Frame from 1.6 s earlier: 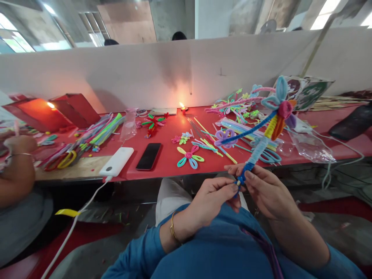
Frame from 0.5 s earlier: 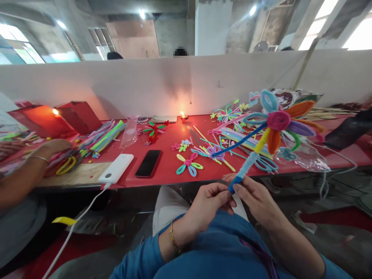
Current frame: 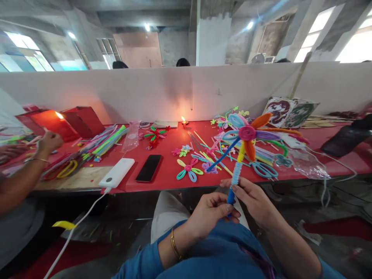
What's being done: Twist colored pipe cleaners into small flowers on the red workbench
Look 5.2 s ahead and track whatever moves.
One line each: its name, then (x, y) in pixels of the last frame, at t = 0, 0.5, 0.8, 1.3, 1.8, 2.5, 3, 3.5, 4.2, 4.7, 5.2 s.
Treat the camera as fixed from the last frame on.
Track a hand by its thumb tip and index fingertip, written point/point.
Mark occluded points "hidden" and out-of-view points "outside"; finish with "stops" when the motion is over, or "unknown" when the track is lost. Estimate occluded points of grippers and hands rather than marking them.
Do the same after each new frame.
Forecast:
multicolored pipe cleaner flower wand: (242, 151) (232, 155) (238, 159) (244, 158) (257, 156) (272, 156) (274, 158) (275, 160) (261, 157) (233, 160) (206, 155)
left hand: (238, 205)/(234, 206) (232, 202)/(230, 207) (235, 206)/(233, 210) (236, 206)/(232, 209) (234, 210)/(233, 208) (231, 206)/(228, 196) (229, 201)/(227, 196) (226, 198)/(223, 197) (231, 199)/(228, 204) (233, 201)/(233, 209) (218, 190)/(220, 192)
right hand: (231, 185)/(224, 186) (224, 193)/(218, 191) (230, 184)/(227, 187) (235, 182)/(231, 184) (241, 181)/(237, 182) (250, 174)/(249, 174) (248, 175)/(248, 175) (242, 181)/(238, 179) (240, 182)/(237, 180) (227, 188)/(221, 184) (216, 207)/(210, 205)

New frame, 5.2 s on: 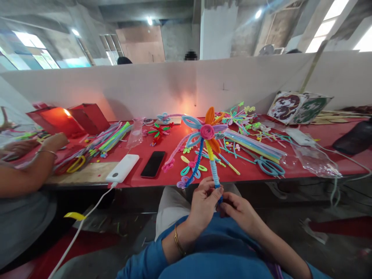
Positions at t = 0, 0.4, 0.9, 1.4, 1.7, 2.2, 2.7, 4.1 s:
multicolored pipe cleaner flower wand: (210, 151) (225, 150) (220, 151) (208, 155) (192, 152) (191, 153) (187, 149) (194, 156)
left hand: (222, 187)/(224, 189) (227, 190)/(230, 190) (227, 192)/(230, 194) (221, 184)/(222, 185) (212, 175)/(213, 175) (216, 176)/(217, 178) (212, 170)/(215, 171) (211, 170)/(217, 177)
right hand: (220, 203)/(214, 201) (220, 204)/(219, 207) (221, 199)/(218, 201) (223, 204)/(218, 205) (222, 205)/(221, 212) (225, 200)/(220, 203) (231, 193)/(227, 202) (226, 200)/(219, 200)

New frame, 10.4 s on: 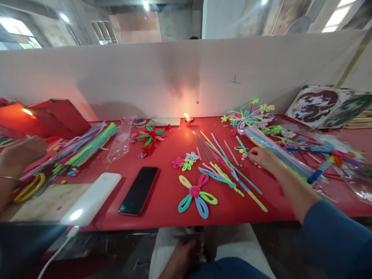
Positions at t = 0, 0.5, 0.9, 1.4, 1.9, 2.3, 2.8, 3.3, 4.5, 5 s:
crinkled teal pipe cleaners: (241, 145) (230, 159) (211, 197) (208, 200) (214, 207) (211, 210) (216, 175) (224, 165) (214, 178) (214, 178)
left hand: (199, 237)/(201, 241) (210, 229)/(216, 234) (200, 186)/(206, 189) (195, 190)/(198, 195) (191, 193)/(195, 198) (191, 192)/(193, 197) (185, 188)/(188, 189) (186, 191)/(189, 192) (186, 197)/(190, 197) (186, 197)/(190, 198)
right hand: (247, 155)/(248, 157) (246, 171)/(247, 175) (228, 211)/(227, 209) (229, 213)/(225, 219) (238, 214)/(231, 215) (236, 226)/(229, 228) (235, 185)/(232, 184) (239, 179)/(237, 178) (269, 157)/(264, 156) (260, 146)/(255, 144)

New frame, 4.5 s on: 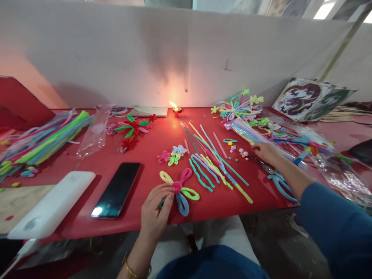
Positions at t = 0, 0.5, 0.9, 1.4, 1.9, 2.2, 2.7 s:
teal pipe cleaner loop: (230, 140) (230, 140) (227, 138) (225, 147) (200, 230) (207, 228) (202, 222)
short pink pipe cleaner: hidden hidden hidden (233, 145) (207, 220) (211, 223) (211, 223)
left hand: (170, 196)/(175, 195) (170, 196)/(175, 196) (171, 196)/(175, 197) (165, 198)/(171, 198) (204, 222)/(212, 213) (211, 219)/(216, 223) (199, 213)/(203, 210)
right hand: (255, 150)/(251, 148) (247, 139)/(243, 137) (236, 142)/(233, 142) (231, 153)/(233, 157) (205, 240)/(210, 246) (208, 235)/(209, 237) (260, 181)/(256, 176)

